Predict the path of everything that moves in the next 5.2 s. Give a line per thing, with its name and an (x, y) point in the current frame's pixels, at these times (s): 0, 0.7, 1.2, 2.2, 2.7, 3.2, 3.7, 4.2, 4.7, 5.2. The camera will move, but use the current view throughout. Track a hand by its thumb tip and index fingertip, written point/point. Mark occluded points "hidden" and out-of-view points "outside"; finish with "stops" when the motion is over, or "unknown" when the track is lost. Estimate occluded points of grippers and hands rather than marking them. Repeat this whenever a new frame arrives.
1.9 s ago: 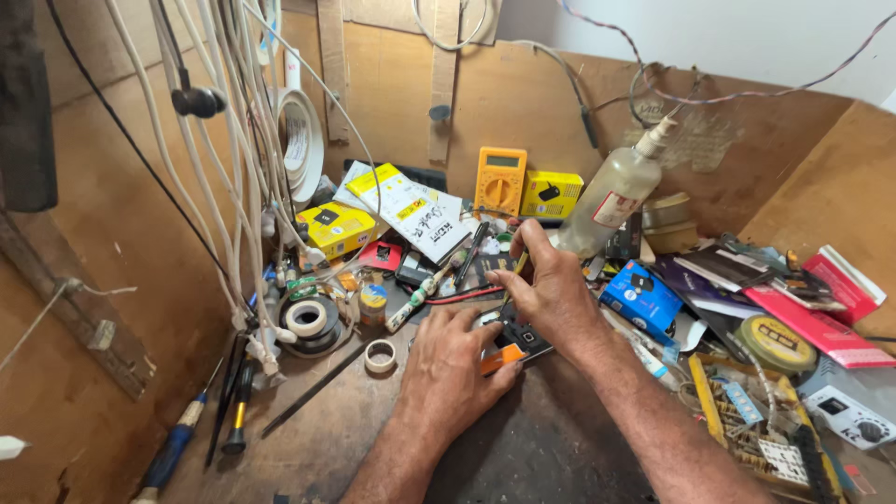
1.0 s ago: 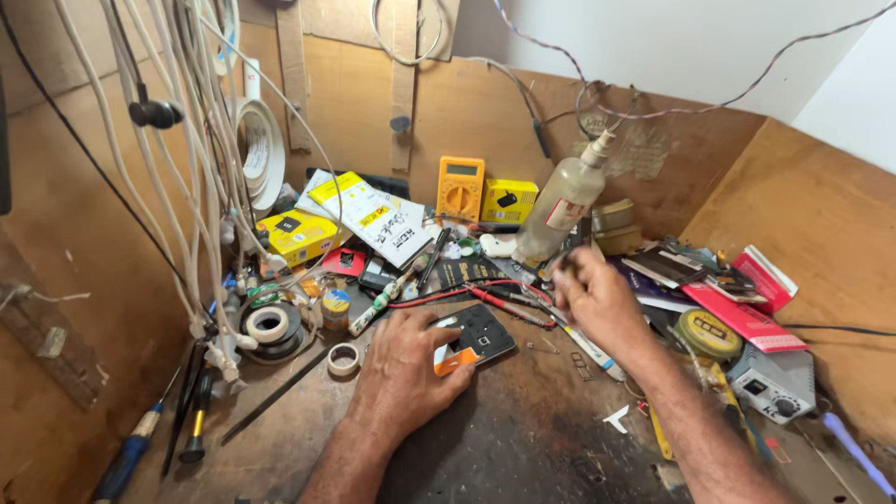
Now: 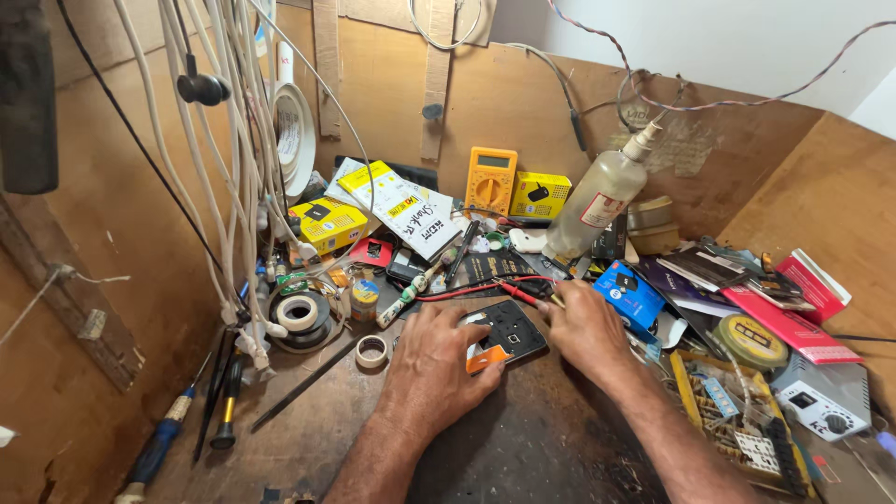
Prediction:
thin gold precision screwdriver with black cap: (556, 300) (525, 286) (522, 288) (562, 266) (559, 264) (554, 275) (552, 277) (552, 279) (535, 265) (528, 259)
right hand: (543, 306)/(557, 300) (512, 292)/(528, 286) (511, 296)/(521, 288) (545, 261)/(548, 260) (550, 259)/(563, 244) (538, 277)/(572, 234) (539, 280)/(573, 238) (539, 283)/(569, 240) (525, 267)/(537, 242) (508, 260)/(525, 238)

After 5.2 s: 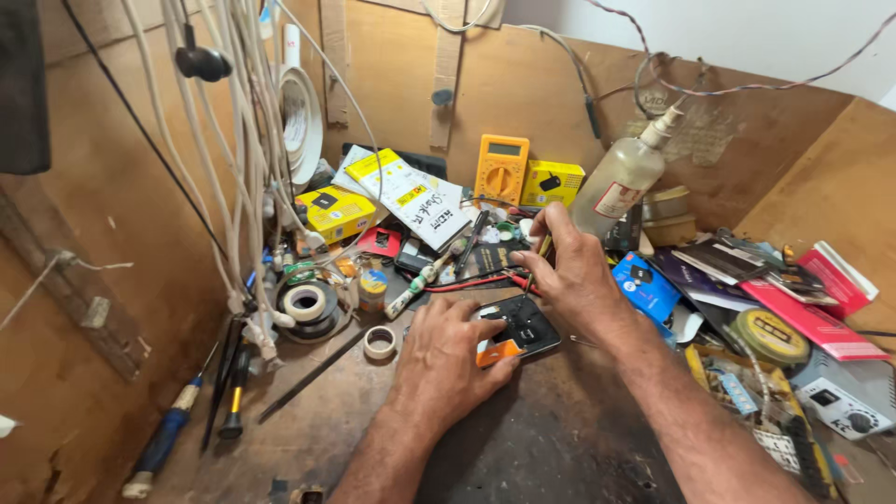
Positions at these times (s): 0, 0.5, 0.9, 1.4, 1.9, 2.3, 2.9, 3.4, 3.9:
thin gold precision screwdriver with black cap: (542, 252) (545, 254) (541, 254) (538, 263) (539, 268) (543, 265) (539, 268) (538, 270) (543, 264)
right hand: (521, 253)/(539, 230) (536, 255)/(554, 232) (527, 265)/(542, 240) (524, 259)/(552, 243) (530, 266)/(561, 252) (531, 267)/(556, 244) (531, 260)/(553, 250) (533, 262)/(566, 256) (539, 263)/(551, 248)

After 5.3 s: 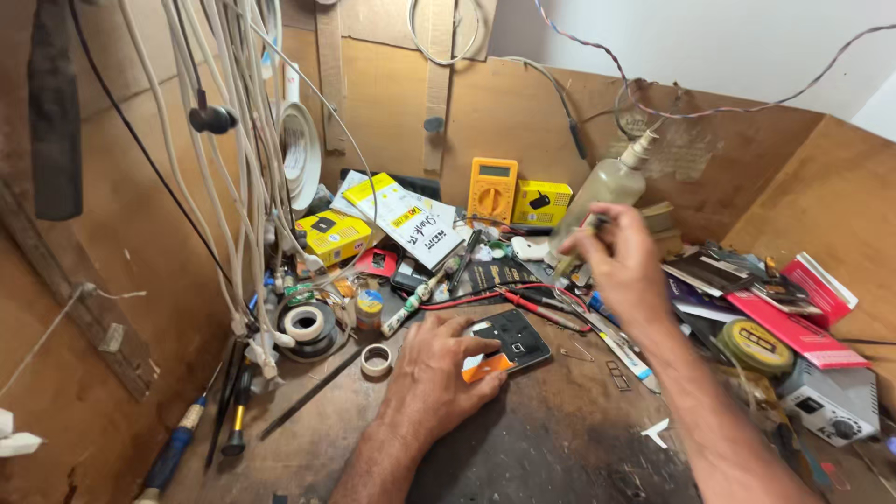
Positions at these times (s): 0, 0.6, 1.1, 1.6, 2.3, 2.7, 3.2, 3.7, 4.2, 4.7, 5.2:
thin gold precision screwdriver with black cap: (575, 252) (576, 309) (566, 308) (578, 313) (561, 331) (572, 328) (568, 327) (600, 288) (588, 298) stops
left hand: (499, 378)/(493, 349) (501, 379)/(496, 348) (501, 379)/(495, 347) (502, 379)/(496, 349) (499, 377)/(495, 346) (501, 377)/(495, 346) (501, 379)/(496, 346) (499, 373)/(490, 341) (499, 364)/(490, 334) stops
right hand: (576, 232)/(587, 208) (556, 317)/(566, 310) (552, 314)/(564, 304) (557, 315)/(572, 319) (544, 345)/(549, 343) (549, 337)/(558, 342) (543, 342)/(556, 343) (591, 293)/(585, 294) (581, 295)/(618, 258) (576, 301)/(608, 262) (575, 301)/(606, 264)

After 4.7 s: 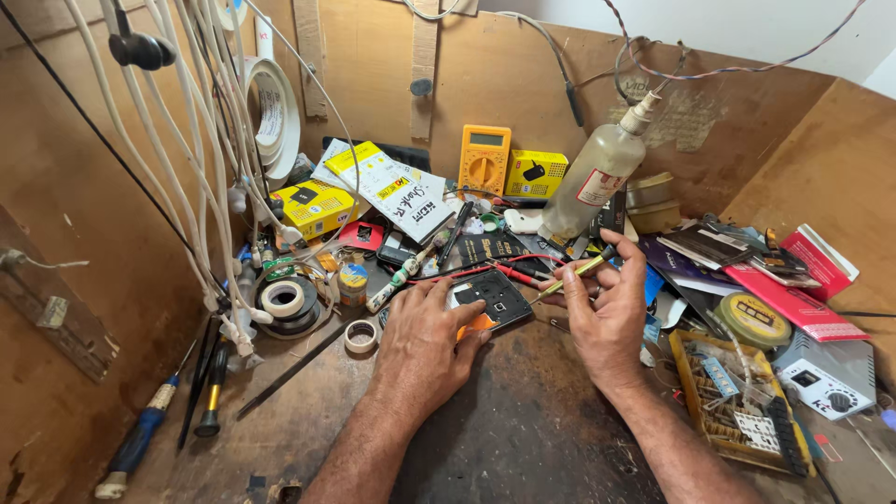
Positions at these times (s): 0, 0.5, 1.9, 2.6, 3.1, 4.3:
left hand: (484, 336)/(479, 304) (485, 336)/(478, 304) (490, 331)/(488, 293) (532, 305)/(530, 263) (528, 290)/(525, 258) (490, 257)/(476, 262)
right hand: (567, 272)/(600, 232) (566, 273)/(599, 234) (562, 273)/(596, 232) (582, 264)/(616, 235) (581, 264)/(615, 236) (557, 279)/(574, 264)

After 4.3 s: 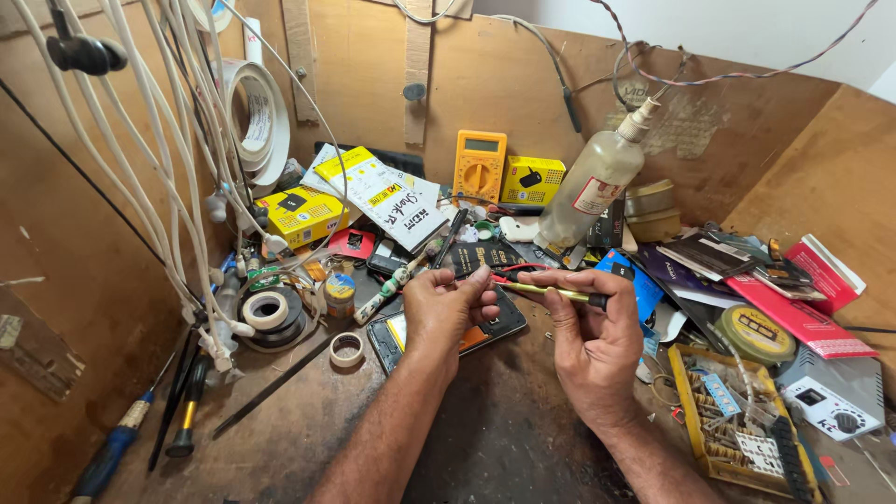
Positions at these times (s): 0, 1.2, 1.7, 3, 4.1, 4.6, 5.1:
thin gold precision screwdriver with black cap: (557, 293) (576, 285) (579, 292) (544, 281) (543, 272) (538, 271) (546, 269)
left hand: (483, 269)/(470, 273) (474, 259)/(475, 274) (504, 333)/(453, 264) (503, 348)/(461, 283) stops
right hand: (552, 294)/(570, 279) (570, 278)/(597, 257) (572, 285)/(591, 257) (528, 286)/(543, 261) (514, 283)/(537, 246) (518, 285)/(534, 258) (511, 272)/(545, 248)

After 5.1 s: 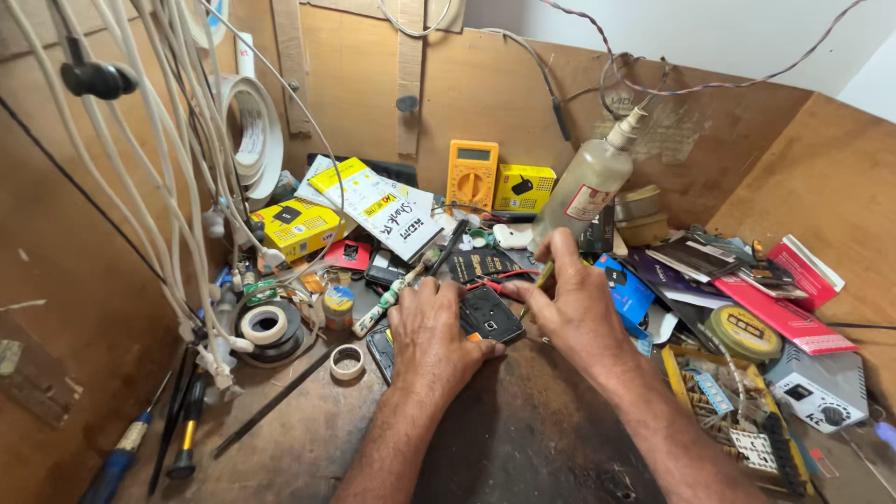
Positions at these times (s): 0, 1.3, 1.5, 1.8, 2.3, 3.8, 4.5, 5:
thin gold precision screwdriver with black cap: (543, 277) (574, 264) (573, 264) (552, 305) (539, 306) (539, 311) stops
left hand: (502, 353)/(460, 293) (485, 366)/(459, 290) stops
right hand: (509, 281)/(541, 256) (555, 268)/(573, 232) (562, 278)/(565, 283) (525, 318)/(546, 319) (519, 311)/(531, 316) (513, 319)/(521, 316) stops

